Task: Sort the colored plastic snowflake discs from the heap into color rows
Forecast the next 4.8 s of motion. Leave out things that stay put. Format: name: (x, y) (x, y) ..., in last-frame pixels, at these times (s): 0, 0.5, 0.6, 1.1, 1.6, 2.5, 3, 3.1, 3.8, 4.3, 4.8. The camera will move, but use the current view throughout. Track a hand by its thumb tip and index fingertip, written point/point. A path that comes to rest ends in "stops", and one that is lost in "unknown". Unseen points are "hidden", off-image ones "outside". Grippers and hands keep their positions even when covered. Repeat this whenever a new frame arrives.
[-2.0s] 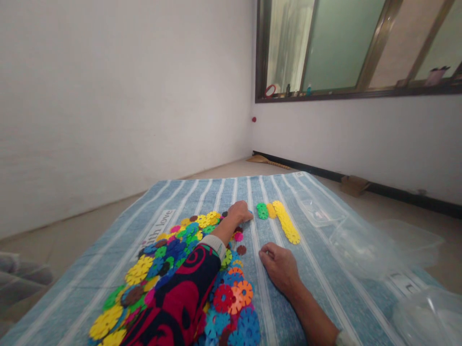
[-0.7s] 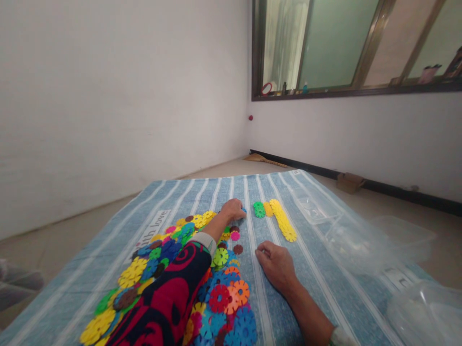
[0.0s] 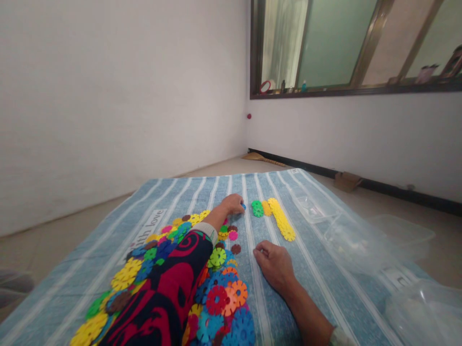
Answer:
left hand: (240, 212)/(242, 209) (239, 213)/(240, 211) (239, 213)/(240, 210) (239, 212)/(240, 211) (240, 212)/(239, 211) (228, 213)/(227, 213) (214, 244)/(213, 245) (213, 247)/(213, 246) (206, 260)/(204, 263) (203, 265)/(200, 271) (198, 271)/(201, 274)

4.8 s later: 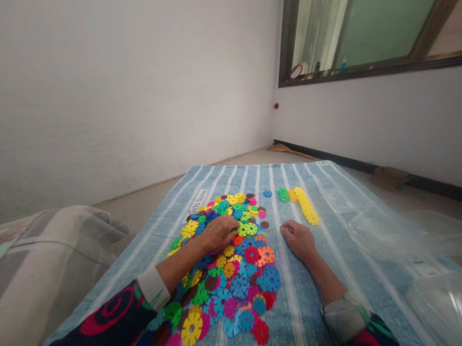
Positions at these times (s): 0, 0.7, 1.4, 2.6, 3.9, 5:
left hand: (235, 232)/(236, 235) (237, 236)/(239, 235) (237, 237)/(245, 230) (263, 196)/(266, 191) (270, 197)/(270, 192) (242, 220)/(248, 221)

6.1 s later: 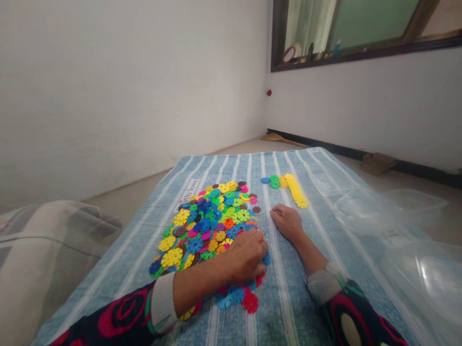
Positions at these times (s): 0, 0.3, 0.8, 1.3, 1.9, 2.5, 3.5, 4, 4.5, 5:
blue snowflake disc: (265, 258) (265, 258) (270, 259) (265, 207) (273, 206) (271, 208) (264, 176) stops
left hand: (263, 269)/(262, 258) (263, 269)/(261, 255) (261, 264)/(264, 261) (263, 209)/(268, 207) (267, 211)/(277, 205) (267, 212)/(272, 208) (262, 181)/(264, 177) (262, 183)/(265, 177) (262, 183)/(265, 179) (261, 184)/(263, 173)
right hand: (273, 212)/(272, 214) (273, 212)/(272, 214) (272, 212)/(271, 214) (278, 204)/(276, 207) (280, 200)/(279, 203) (279, 202)/(278, 205) (275, 205)/(274, 208) stops

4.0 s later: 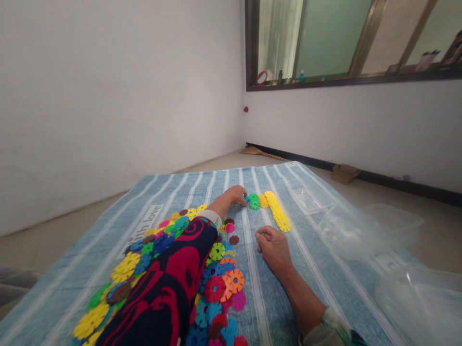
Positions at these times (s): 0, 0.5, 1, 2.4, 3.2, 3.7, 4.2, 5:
blue snowflake disc: hidden hidden hidden (207, 284) (207, 284) (204, 286) (208, 262) (243, 202)
left hand: (243, 205)/(246, 197) (243, 205)/(246, 200) (242, 207)/(244, 193) (208, 239)/(211, 239) (198, 295)/(209, 285) (193, 297)/(199, 286) (205, 259)/(207, 257) (240, 202)/(243, 199)

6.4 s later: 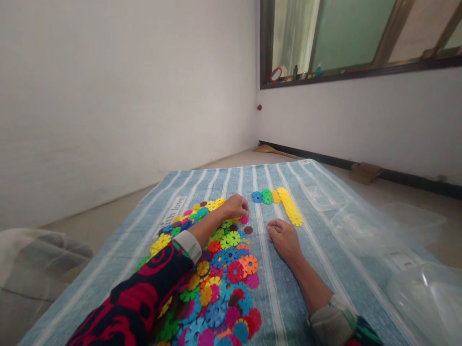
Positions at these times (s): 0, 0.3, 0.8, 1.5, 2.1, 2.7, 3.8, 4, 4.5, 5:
blue snowflake disc: (241, 254) (241, 254) (245, 252) (245, 254) (242, 250) (248, 214) (257, 197) stops
left hand: (246, 215)/(247, 214) (238, 238)/(239, 239) (241, 253)/(242, 252) (238, 252)/(242, 252) (234, 248)/(241, 249) (244, 214)/(245, 214) (252, 198)/(253, 195) (252, 201)/(253, 198) (252, 202)/(252, 201) (225, 250)/(233, 249)

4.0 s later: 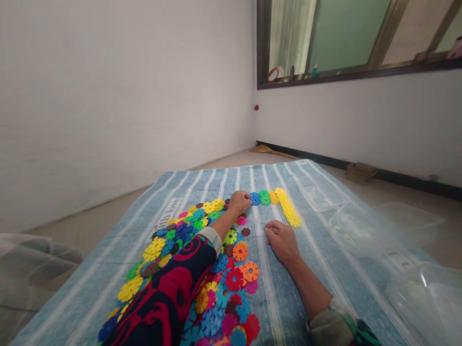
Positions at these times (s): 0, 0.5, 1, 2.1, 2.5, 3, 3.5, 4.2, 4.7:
blue snowflake disc: (222, 266) (222, 266) (222, 266) (213, 267) (231, 225) (255, 198) stops
left hand: (249, 202)/(250, 199) (250, 204)/(250, 202) (222, 254)/(230, 252) (203, 265)/(208, 261) (227, 225)/(227, 225) (251, 200)/(252, 198) (252, 199)/(254, 196) (254, 205)/(254, 200) (248, 209)/(249, 207)

